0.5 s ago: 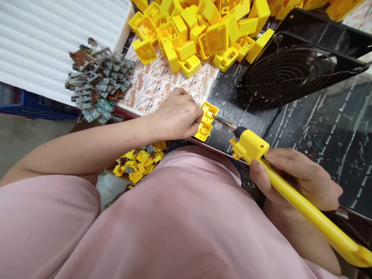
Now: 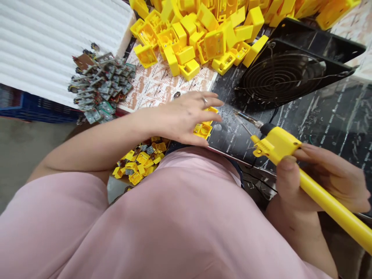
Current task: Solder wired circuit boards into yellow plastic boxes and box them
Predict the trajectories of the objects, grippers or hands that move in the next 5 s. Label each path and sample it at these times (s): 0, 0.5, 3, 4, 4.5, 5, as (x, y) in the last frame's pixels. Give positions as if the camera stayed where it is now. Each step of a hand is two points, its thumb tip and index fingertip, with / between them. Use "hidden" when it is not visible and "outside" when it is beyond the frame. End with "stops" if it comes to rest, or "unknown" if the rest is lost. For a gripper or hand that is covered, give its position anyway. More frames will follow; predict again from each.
yellow soldering gun: (285, 155) hidden (226, 103) (194, 94) (201, 108) (222, 108)
yellow plastic box: hidden hidden (187, 106) (183, 109) (189, 123) (203, 123)
wired circuit board: hidden hidden hidden (67, 25) (144, 39) (147, 103)
left hand: (208, 140)/(216, 123) (185, 106)/(191, 78) unknown

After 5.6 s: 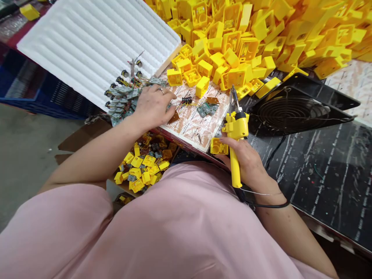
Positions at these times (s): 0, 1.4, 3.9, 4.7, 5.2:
yellow soldering gun: (236, 135) (251, 137) hidden (255, 181) (261, 179)
left hand: (176, 106)/(174, 101) (214, 98)/(216, 102) (204, 141)/(202, 143) stops
right hand: (217, 152)/(217, 139) (220, 158)/(231, 139) unknown

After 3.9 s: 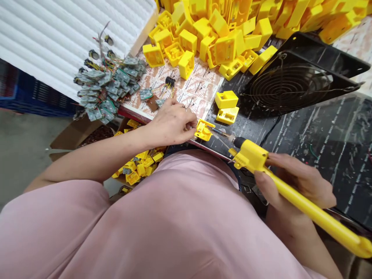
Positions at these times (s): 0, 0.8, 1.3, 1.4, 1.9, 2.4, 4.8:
yellow soldering gun: hidden (243, 167) (250, 164) (254, 163) (256, 156) (260, 155) (274, 127)
left hand: (191, 128)/(191, 130) (192, 129)/(189, 130) (193, 129)/(189, 129) (192, 129)/(189, 129) (193, 129)/(192, 125) (194, 121)/(193, 126) (195, 89)/(201, 92)

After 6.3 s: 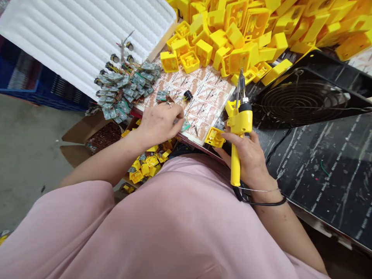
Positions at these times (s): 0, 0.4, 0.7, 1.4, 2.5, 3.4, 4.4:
yellow soldering gun: (239, 129) (238, 128) (241, 129) (264, 131) hidden (247, 165) (260, 169)
wired circuit board: (185, 126) (190, 125) (191, 126) (193, 130) hidden hidden hidden
left hand: (180, 119)/(177, 116) (192, 129)/(180, 121) (186, 125)/(186, 122) (193, 126)/(190, 122) (201, 125)/(198, 128) (205, 125)/(202, 128) (202, 129)/(200, 135)
right hand: (218, 145)/(219, 137) (215, 144)/(218, 134) (215, 145)/(219, 132) (228, 145)/(237, 135) unknown

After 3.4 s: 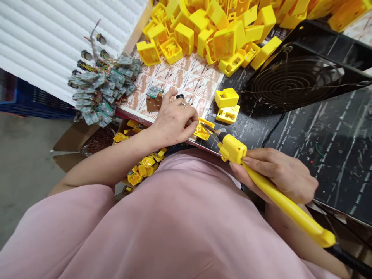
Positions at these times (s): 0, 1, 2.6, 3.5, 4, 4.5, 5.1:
yellow soldering gun: (241, 157) (253, 160) (293, 125) (222, 72) (212, 74) (210, 74) (220, 90)
yellow plastic box: (226, 98) (226, 98) (226, 98) (202, 105) (201, 100) (200, 105) (196, 114)
wired circuit board: (153, 104) (153, 104) (153, 104) (157, 103) (159, 102) (161, 104) (163, 105)
left hand: (195, 119)/(193, 123) (192, 124)/(191, 130) (192, 127)/(189, 131) (167, 108)/(171, 111) (166, 102)/(171, 101) (167, 104)/(172, 106) (176, 106)/(178, 108)
right hand: (236, 160)/(244, 165) (242, 162)/(257, 156) (244, 139)/(248, 120) (204, 100)/(204, 89) (202, 110)/(195, 95) (195, 114)/(193, 92) (201, 121)/(199, 106)

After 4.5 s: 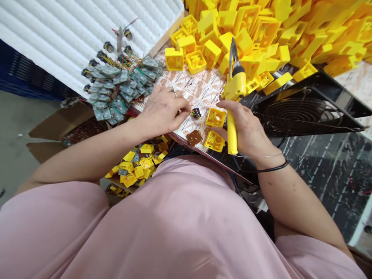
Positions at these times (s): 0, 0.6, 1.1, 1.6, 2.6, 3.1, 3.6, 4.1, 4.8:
yellow soldering gun: (234, 95) (245, 112) (286, 160) (248, 156) (264, 156) (264, 159) (266, 160) (256, 161) (253, 154)
yellow plastic box: (216, 118) (214, 127) stops
left hand: (186, 112)/(187, 114) (195, 116)/(194, 117) (206, 116)/(203, 120) (206, 116)/(204, 121) (207, 117)/(203, 120) (208, 116)/(204, 118) (208, 118)/(204, 121) (201, 124)/(198, 127) (202, 126)/(197, 129)
right hand: (212, 126)/(214, 106) (220, 135)/(222, 122) (276, 162)/(307, 144) (235, 157)/(245, 163) (252, 159)/(261, 155) (252, 158)/(271, 145) (256, 160)/(278, 150) (243, 164)/(259, 161) (247, 163)/(258, 163)

